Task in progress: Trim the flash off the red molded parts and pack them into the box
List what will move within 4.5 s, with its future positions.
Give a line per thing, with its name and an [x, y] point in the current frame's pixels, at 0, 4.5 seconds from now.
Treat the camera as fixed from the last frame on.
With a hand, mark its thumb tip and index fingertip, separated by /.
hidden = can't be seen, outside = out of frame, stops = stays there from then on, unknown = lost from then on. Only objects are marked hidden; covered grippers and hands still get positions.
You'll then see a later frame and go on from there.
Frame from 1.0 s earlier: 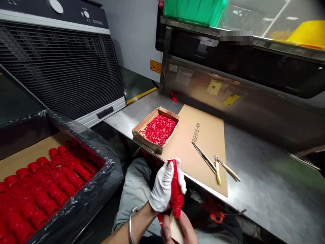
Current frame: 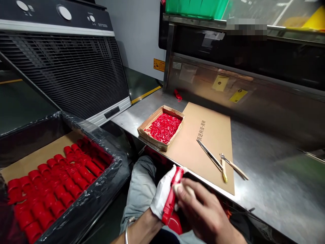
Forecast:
cream wedge-shaped sponge: [189, 192] [179, 208]
right hand: [185, 208]/[175, 191] [177, 208]/[169, 196]

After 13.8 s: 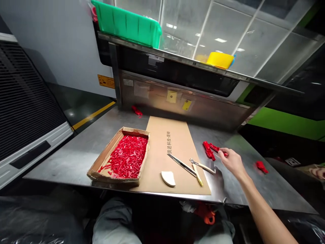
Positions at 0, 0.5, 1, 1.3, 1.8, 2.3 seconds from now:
cream-handled cutting pliers: [199, 169] [199, 169] [199, 169] [199, 169] [213, 173] [205, 190]
red molded part: [209, 150] [210, 148] [194, 168] [176, 206] [163, 222] [168, 206]
right hand: [218, 151]/[220, 150] [208, 152]/[211, 151] [207, 183]/[197, 186] [206, 185]/[206, 171] [218, 181]/[215, 169] [210, 210]/[208, 184]

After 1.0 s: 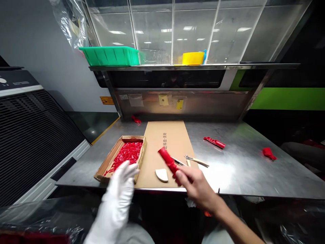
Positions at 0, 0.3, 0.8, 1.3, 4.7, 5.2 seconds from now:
cream-handled cutting pliers: [193, 161] [193, 161] [203, 166] [190, 183] hidden hidden
red molded part: [170, 163] [158, 197] [152, 212] [156, 199] [155, 167] [155, 167]
left hand: [144, 179]/[137, 166] [159, 177]/[162, 176] [152, 190]/[155, 187] [159, 181]/[162, 182] unknown
right hand: [176, 175]/[172, 178] [190, 178]/[193, 165] [205, 173]/[203, 162] [190, 199]/[191, 177] unknown

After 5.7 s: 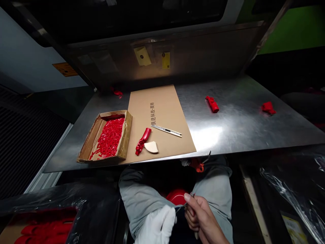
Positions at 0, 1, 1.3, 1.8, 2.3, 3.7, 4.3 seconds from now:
cream-handled cutting pliers: [191, 202] [190, 190] [189, 192] [190, 183] [180, 183] [176, 189] [163, 196]
red molded part: [143, 141] [143, 141] [143, 141] [143, 141] [143, 141] [141, 190] [145, 195]
right hand: [187, 195]/[192, 213] [184, 186]/[187, 199] [181, 189]/[183, 199] [183, 181]/[185, 189] [177, 185]/[178, 175] [183, 196]/[170, 181] [176, 206]/[159, 188]

